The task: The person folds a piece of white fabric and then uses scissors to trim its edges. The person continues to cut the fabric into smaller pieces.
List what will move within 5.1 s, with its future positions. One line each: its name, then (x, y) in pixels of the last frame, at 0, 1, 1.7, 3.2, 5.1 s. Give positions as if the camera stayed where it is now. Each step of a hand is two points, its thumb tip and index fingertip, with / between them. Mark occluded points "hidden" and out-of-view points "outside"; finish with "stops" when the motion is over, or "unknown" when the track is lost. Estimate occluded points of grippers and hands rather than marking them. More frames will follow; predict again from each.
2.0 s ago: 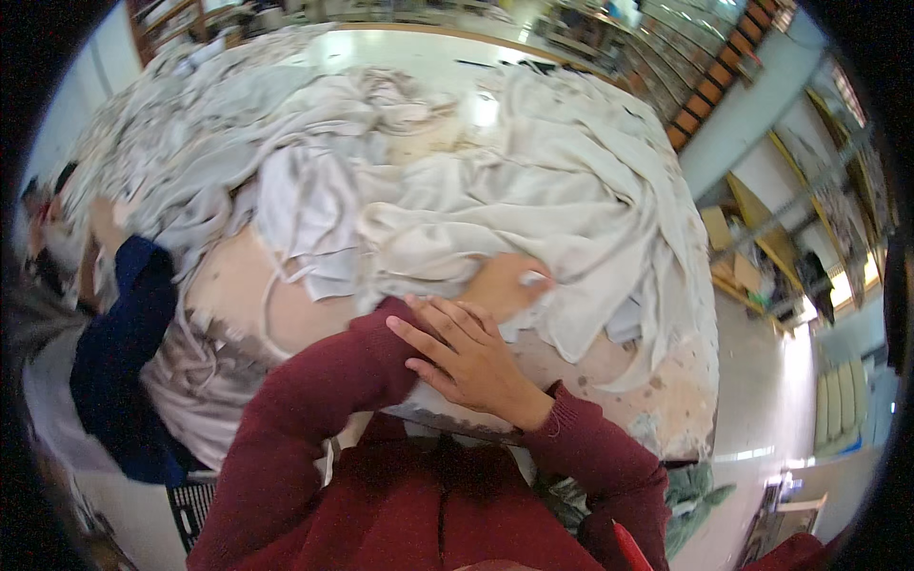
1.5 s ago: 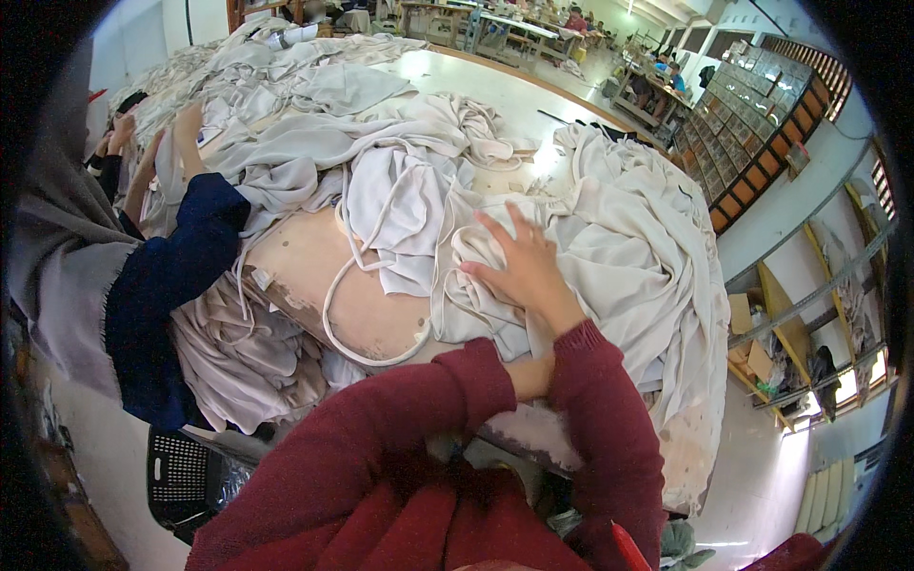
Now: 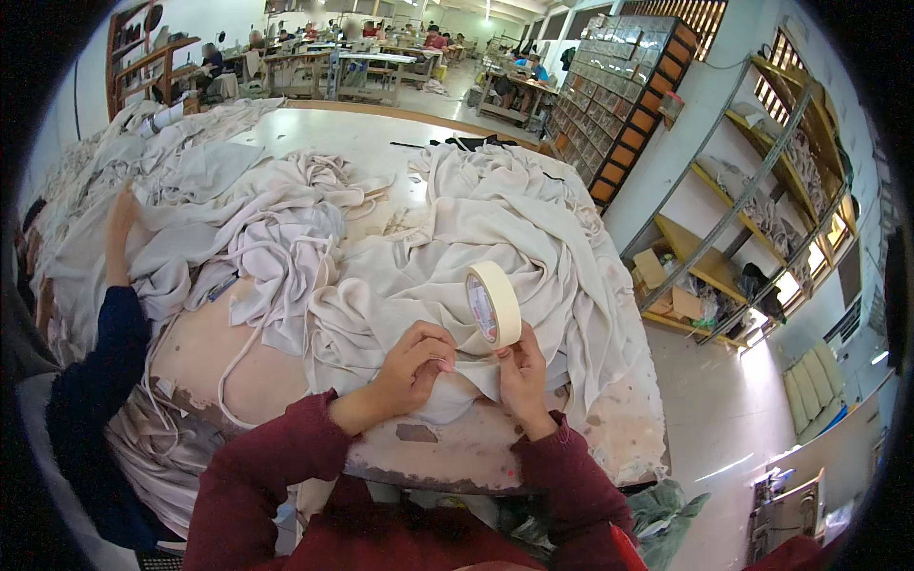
roll of masking tape: (493, 304) (504, 306) (487, 281) (409, 284) (391, 283)
left hand: (446, 370)/(450, 365) (432, 326)/(427, 307) (483, 299)/(502, 298) (461, 206)/(471, 212) (445, 216)/(444, 215)
right hand: (498, 340)/(496, 320) (539, 321)/(519, 317) (510, 246)/(485, 264) (466, 304)/(501, 283) (452, 308)/(483, 291)

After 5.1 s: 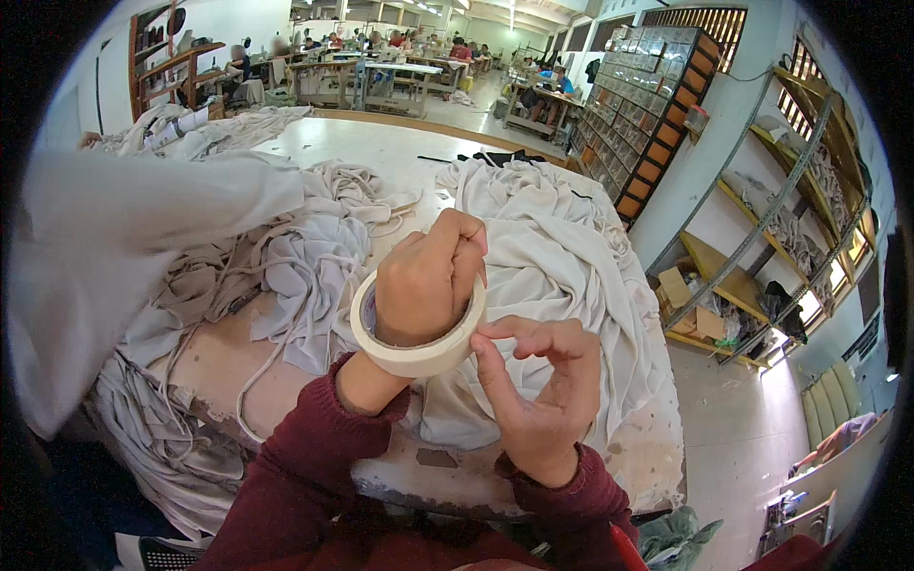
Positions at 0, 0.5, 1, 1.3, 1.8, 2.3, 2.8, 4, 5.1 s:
roll of masking tape: (418, 317) (430, 311) (421, 302) (420, 301) (414, 292) (425, 300) (422, 295) (478, 267) (475, 256)
left hand: (476, 247)/(475, 246) (478, 244)/(477, 244) (460, 232)/(467, 238) (471, 241)/(471, 244) (458, 227)/(460, 226) (477, 243)/(476, 242) (460, 226)/(464, 227) (533, 275)/(535, 234) (515, 276)/(491, 245)
right hand: (481, 345)/(514, 332) (474, 346)/(500, 323) (477, 336)/(485, 313) (470, 337)/(475, 315) (465, 326)/(474, 313) (478, 328)/(495, 309) (474, 324)/(486, 302) (544, 278)/(559, 257) (516, 306)/(530, 275)

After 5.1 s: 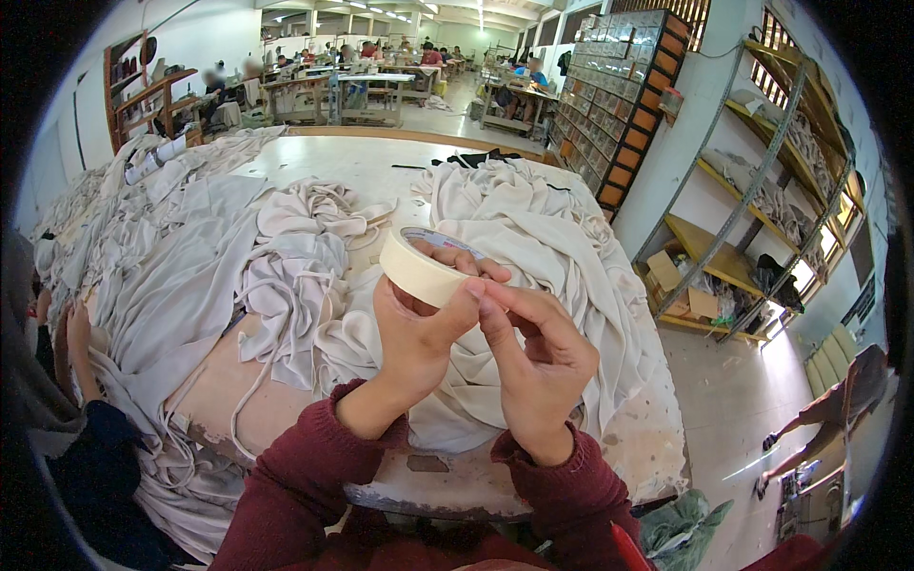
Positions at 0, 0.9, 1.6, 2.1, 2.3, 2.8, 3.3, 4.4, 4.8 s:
roll of masking tape: (433, 267) (429, 262) (232, 268) (248, 444) (285, 464) (296, 454) (300, 448) (305, 440) (308, 440)
off-white fabric garment: (478, 328) (478, 328) (478, 328) (478, 328) (478, 328) (452, 310) (450, 302) (443, 312) (448, 304)
small piece of masking tape: hidden (487, 286) (479, 268) (490, 357) (489, 354) (489, 349) (496, 359) (540, 429) (536, 372)
left hand: (474, 283)/(448, 254) (463, 258)/(480, 259) (208, 249)/(180, 205) (136, 301)/(130, 231) (439, 369)/(433, 336) (432, 383)/(445, 394) (432, 407)/(432, 399) (410, 427)/(399, 433) (419, 394)/(410, 390)
right hand: (480, 312)/(490, 280) (474, 318)/(481, 300) (507, 277)/(479, 255) (494, 364)/(486, 335) (454, 390)/(447, 352) (471, 396)/(493, 341) (466, 408)/(496, 346) (494, 439)/(480, 403) (474, 405)/(500, 354)

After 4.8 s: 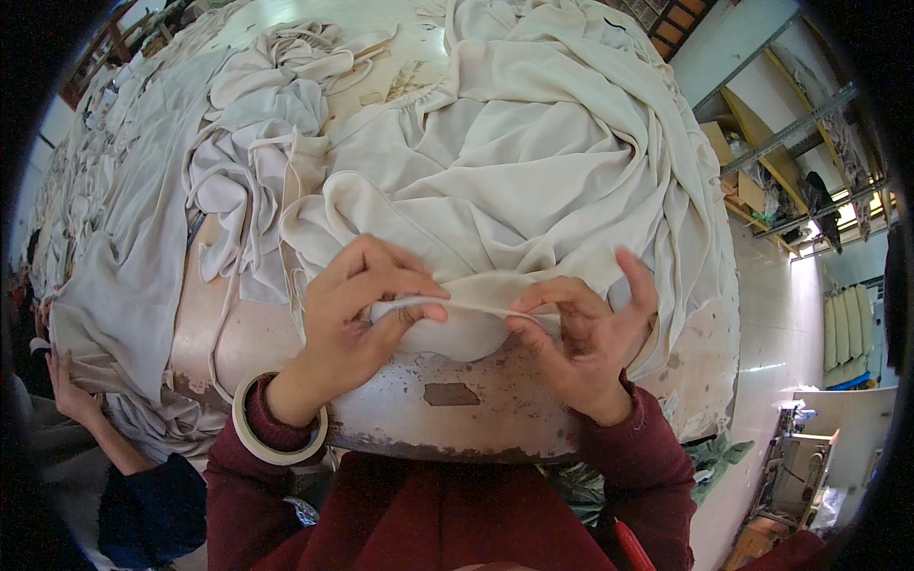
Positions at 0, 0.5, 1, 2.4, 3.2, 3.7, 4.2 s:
roll of masking tape: (278, 420) (282, 409) (288, 391) (286, 416) stops
off-white fabric garment: (493, 193) (486, 186) (472, 167) (462, 190) (468, 200) stops
small piece of masking tape: (620, 290) (591, 244) (597, 290) (492, 337) (502, 391) (502, 379) hidden
left hand: (435, 314)/(420, 310) (429, 275)/(419, 299) (427, 286)/(419, 303) (457, 319)/(454, 326) (444, 377)/(417, 386) (437, 380)/(450, 387) (467, 331)/(476, 325)
right hand: (519, 324)/(568, 255) (523, 313)/(596, 230) (515, 331)/(586, 272) (497, 351)/(498, 327) (521, 383)/(514, 368) (519, 392)/(503, 393) (514, 357)/(517, 346)

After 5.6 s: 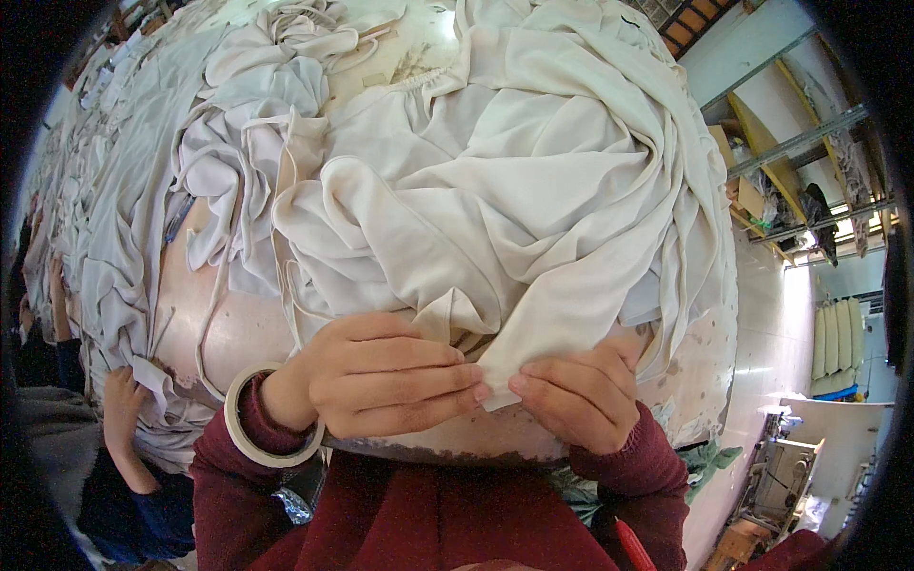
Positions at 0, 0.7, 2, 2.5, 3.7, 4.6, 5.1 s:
roll of masking tape: (273, 417) (273, 425) (255, 421) (260, 424) (251, 425) (291, 460) (269, 458)
off-white fabric garment: (490, 207) (493, 214) (496, 173) (530, 182) (542, 200) (573, 201) (610, 231)
small piece of masking tape: (500, 398) (489, 382) hidden hidden hidden hidden hidden
left hand: (446, 387)/(475, 387) (460, 384)/(476, 382) (372, 245)/(384, 235) (381, 235)/(383, 229) (316, 344)/(334, 332) (474, 344)/(458, 315) (429, 287)/(449, 298)
right hand: (528, 394)/(513, 373) (509, 389)/(507, 380) (617, 273)/(608, 270) (610, 285)/(593, 281) (623, 347)/(630, 347) (512, 339)/(516, 316) (687, 325)/(729, 320)

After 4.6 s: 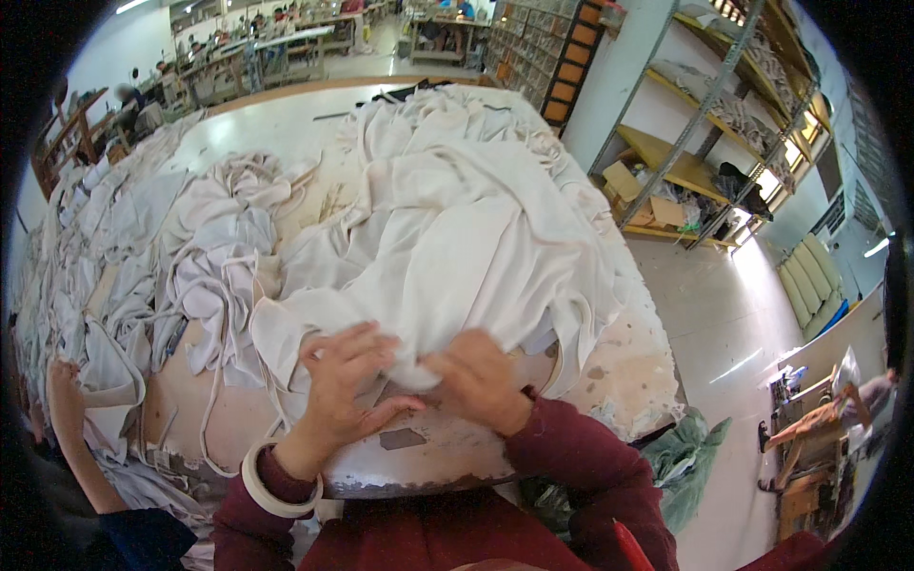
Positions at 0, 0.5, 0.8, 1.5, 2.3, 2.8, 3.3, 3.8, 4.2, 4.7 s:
roll of masking tape: (281, 480) (265, 483) (261, 469) (264, 449) (273, 459) (326, 421) (341, 402) (330, 379) (354, 345) (353, 350)
off-white fabric garment: (436, 271) (441, 276) (420, 284) (443, 276) (452, 287) (457, 284) (452, 280) (462, 279) (466, 271) (477, 272)
left hand: (398, 383)/(376, 359) (353, 343)/(359, 339) (348, 394)/(352, 387) (305, 366)/(296, 364) (337, 344)/(332, 356) (454, 340)/(449, 339) (476, 336)/(467, 330) (489, 251)/(493, 255) (491, 261)/(488, 267) (500, 268)/(482, 268)
right hand: (432, 381)/(420, 357) (552, 321)/(562, 297) (526, 329)/(526, 331) (429, 435)/(411, 418) (512, 247)/(512, 245) (502, 248)/(505, 252) (500, 263)/(497, 263) (508, 260)/(516, 255) (501, 281)/(505, 272) (490, 306)/(491, 297)

